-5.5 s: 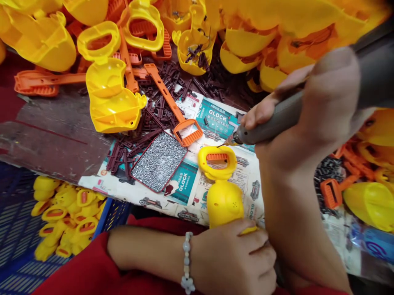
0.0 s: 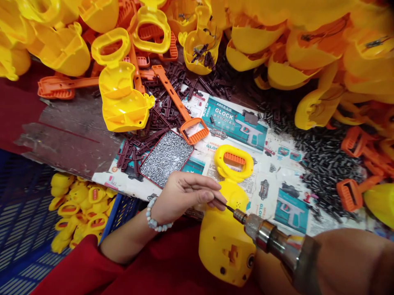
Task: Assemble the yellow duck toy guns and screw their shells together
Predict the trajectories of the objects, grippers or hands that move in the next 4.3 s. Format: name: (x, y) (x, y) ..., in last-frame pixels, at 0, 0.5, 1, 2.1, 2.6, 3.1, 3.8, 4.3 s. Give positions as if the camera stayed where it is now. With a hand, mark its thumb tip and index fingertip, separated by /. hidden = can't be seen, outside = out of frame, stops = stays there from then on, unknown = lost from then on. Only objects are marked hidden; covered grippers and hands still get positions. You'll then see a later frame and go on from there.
assembled yellow duck toy gun: (227, 220) (227, 220) (226, 205) (219, 204) hidden hidden hidden hidden
yellow duck shell half: hidden hidden hidden hidden hidden hidden (259, 207) (220, 254)
left hand: (216, 196)/(219, 190) (218, 194)/(219, 165) outside/(255, 281) (220, 283)/(228, 292) unknown

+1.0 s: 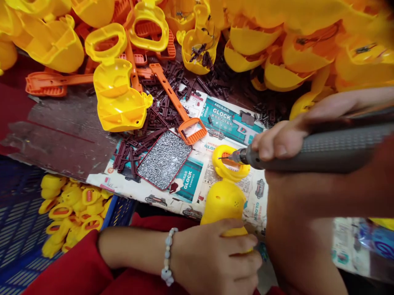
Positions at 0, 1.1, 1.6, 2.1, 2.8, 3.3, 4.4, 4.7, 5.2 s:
yellow duck shell half: hidden hidden hidden hidden (258, 206) (221, 255) (213, 193) (217, 190) (218, 193)
dark brown plastic rod: hidden hidden hidden hidden hidden hidden (218, 164) (227, 161) (220, 166)
left hand: outside/(253, 278) (221, 284)/(229, 292) unknown

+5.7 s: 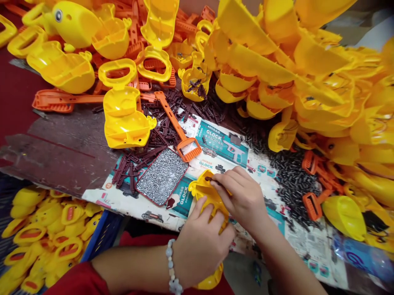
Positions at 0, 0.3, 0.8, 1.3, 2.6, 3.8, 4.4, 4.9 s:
yellow duck shell half: (212, 209) (213, 208) (214, 207) (215, 209) (217, 241) (221, 234) (240, 226) (240, 224)
orange trigger lever: (176, 125) (176, 125) (176, 125) (176, 125) (257, 120) (241, 242) (241, 239) (245, 230)
dark brown plastic rod: (212, 180) (214, 182) (212, 180) (212, 181) (216, 189) (218, 182) (217, 185) (217, 188)
dark brown plastic rod: hidden hidden hidden (246, 192) (233, 195) (230, 183) (231, 182) (223, 180)
left hand: (230, 233)/(229, 227) (230, 236)/(228, 228) (229, 239)/(226, 230) (230, 236)/(228, 229) (211, 245)/(225, 237) (206, 192)/(222, 178) (216, 186)/(220, 187) (224, 189)/(225, 181)
right hand: (216, 180)/(213, 185) (207, 173)/(211, 174) (204, 114)/(203, 115) (247, 194)/(245, 189) (242, 164)/(239, 168) (243, 256)/(235, 227) (242, 255)/(237, 226) (257, 255)/(242, 230)

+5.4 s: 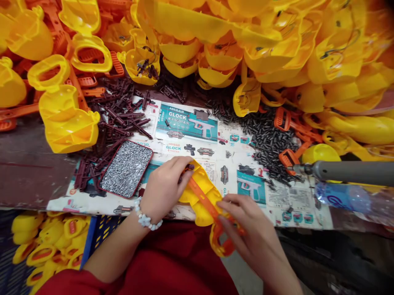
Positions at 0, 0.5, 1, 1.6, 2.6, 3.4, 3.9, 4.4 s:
yellow duck shell half: (205, 203) (202, 212) (200, 214) (196, 212) (196, 210) (195, 208) (196, 209) (187, 196)
orange trigger lever: (209, 207) (203, 218) (200, 219) (200, 217) (200, 214) (199, 210) (202, 205) (196, 196)
dark brown plastic rod: (178, 174) (177, 180) (181, 178) (184, 179) (186, 180) (184, 182) stops
dark brown plastic rod: (187, 166) (190, 173) (194, 173) stops
small black spring: hidden hidden (245, 132) hidden hidden (193, 189) (191, 189) hidden
left hand: (188, 170)/(193, 161) (186, 182)/(189, 167) (187, 180)/(192, 168) (185, 179)/(191, 166) (184, 182)/(188, 166) (181, 184)/(185, 171) (183, 183)/(183, 172) (183, 185)/(184, 176)
right hand: (227, 205)/(219, 200) (249, 135)/(248, 132) (245, 136)/(242, 132) (202, 201)/(195, 198) (196, 189)/(192, 190) (196, 190)/(195, 188) (193, 188)/(189, 188) (188, 179)/(187, 178)

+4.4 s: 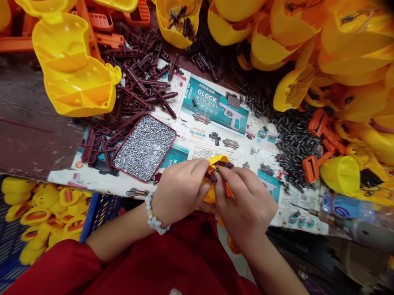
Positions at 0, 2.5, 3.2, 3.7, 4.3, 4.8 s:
yellow duck shell half: (214, 190) (224, 165) (223, 167) (221, 165) (230, 166) (261, 155)
yellow duck shell half with eye: hidden (265, 190) (249, 188) (249, 188) (238, 182) (275, 180)
orange trigger lever: (228, 193) (214, 174) hidden hidden hidden (285, 156)
dark brown plastic rod: (210, 176) (264, 162) (252, 165) (250, 164) hidden hidden
dark brown plastic rod: (224, 165) (273, 148) (265, 155) (262, 154) hidden hidden
left hand: (211, 177)/(209, 167) (164, 184)/(182, 166) (188, 212)/(206, 190) (186, 210)/(205, 191) (206, 226)/(198, 202) (180, 227)/(176, 206)
right hand: (222, 173)/(218, 171) (336, 197)/(322, 169) (265, 183)/(281, 169) (267, 184)/(279, 169) (251, 175)/(286, 163) (228, 193)/(218, 182)

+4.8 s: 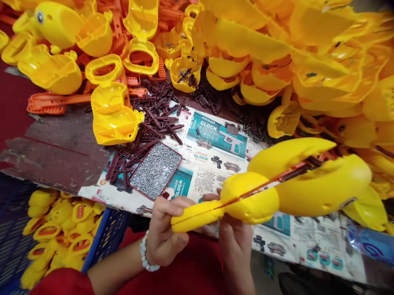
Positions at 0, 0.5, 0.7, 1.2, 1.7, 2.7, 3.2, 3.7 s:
yellow duck shell half: (252, 180) (221, 133) (151, 186) (233, 192) (228, 181) (236, 198) (234, 198) (231, 198)
yellow duck shell half with eye: (265, 203) (258, 180) (142, 257) (230, 215) (222, 208) (234, 225) (233, 223) (231, 223)
orange trigger lever: (271, 182) (192, 207) (163, 215) (269, 224) (271, 203) hidden hidden hidden
left hand: (183, 240)/(180, 220) (201, 217)/(200, 208) unknown
right hand: (228, 214)/(220, 204) (217, 210)/(219, 210) (241, 204)/(220, 210) (269, 194)/(262, 193) (205, 219)/(215, 192) (243, 212)/(241, 188) (246, 206)/(235, 190) (246, 205)/(236, 191)

